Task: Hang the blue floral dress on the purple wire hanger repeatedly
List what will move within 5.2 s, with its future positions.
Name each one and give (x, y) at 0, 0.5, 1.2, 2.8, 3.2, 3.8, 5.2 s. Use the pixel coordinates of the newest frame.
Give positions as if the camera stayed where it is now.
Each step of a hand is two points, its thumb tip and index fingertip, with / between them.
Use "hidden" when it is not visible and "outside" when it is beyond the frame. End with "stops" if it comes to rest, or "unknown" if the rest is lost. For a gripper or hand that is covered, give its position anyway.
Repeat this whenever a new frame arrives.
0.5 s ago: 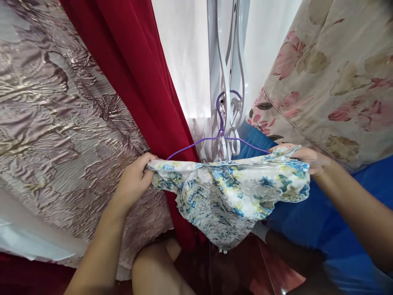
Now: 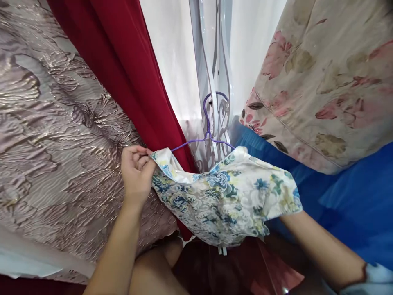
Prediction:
blue floral dress: (221, 197) (221, 202) (218, 232) (198, 203) (205, 204) (210, 195) (217, 195)
purple wire hanger: (211, 142) (211, 138) (180, 173) (230, 134) stops
left hand: (158, 158)/(143, 152) (167, 163)/(172, 157) (177, 188)/(180, 193) unknown

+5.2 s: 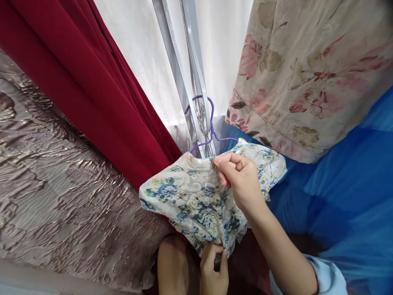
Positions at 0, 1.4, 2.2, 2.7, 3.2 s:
blue floral dress: (209, 197) (221, 204) (231, 195) (252, 188) (248, 191)
left hand: (224, 252)/(225, 259) (194, 159)/(197, 166) (188, 212)/(190, 215) (237, 216)/(240, 222) (263, 233)/(266, 242)
right hand: (217, 160)/(217, 171) (216, 191)/(224, 197) (243, 232)/(252, 245) (249, 229)/(256, 242) (248, 234)/(245, 209)

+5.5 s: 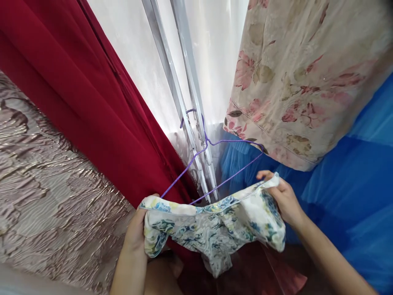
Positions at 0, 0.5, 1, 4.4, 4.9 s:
blue floral dress: (214, 228) (201, 231) (203, 233) hidden (182, 237)
purple wire hanger: (208, 152) hidden hidden hidden (194, 155)
right hand: (261, 187)/(262, 185) (236, 186)/(239, 187) (242, 197)/(245, 198) unknown

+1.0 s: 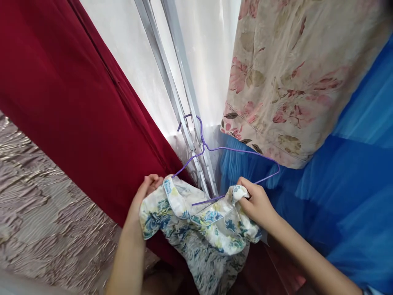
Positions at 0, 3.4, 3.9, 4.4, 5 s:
blue floral dress: (203, 234) hidden (182, 239) (191, 226) (189, 219)

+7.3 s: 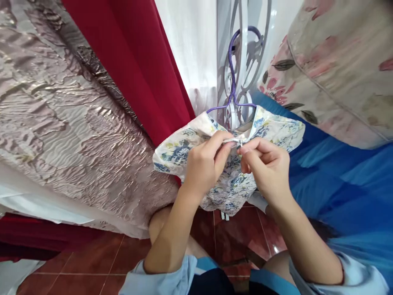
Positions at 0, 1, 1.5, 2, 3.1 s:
blue floral dress: (230, 160) (226, 165) (261, 192) (272, 234) (228, 170)
right hand: (242, 149)/(241, 157) (241, 209)/(245, 215) (245, 233)/(238, 207) (272, 222)/(281, 228) (282, 123)/(271, 127)

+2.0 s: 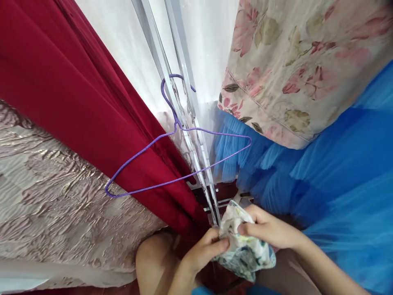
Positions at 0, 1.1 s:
blue floral dress: (243, 244) (192, 189)
left hand: (224, 237)/(229, 234) (103, 189)/(115, 182)
right hand: (238, 233)/(246, 238) (226, 142)/(223, 143)

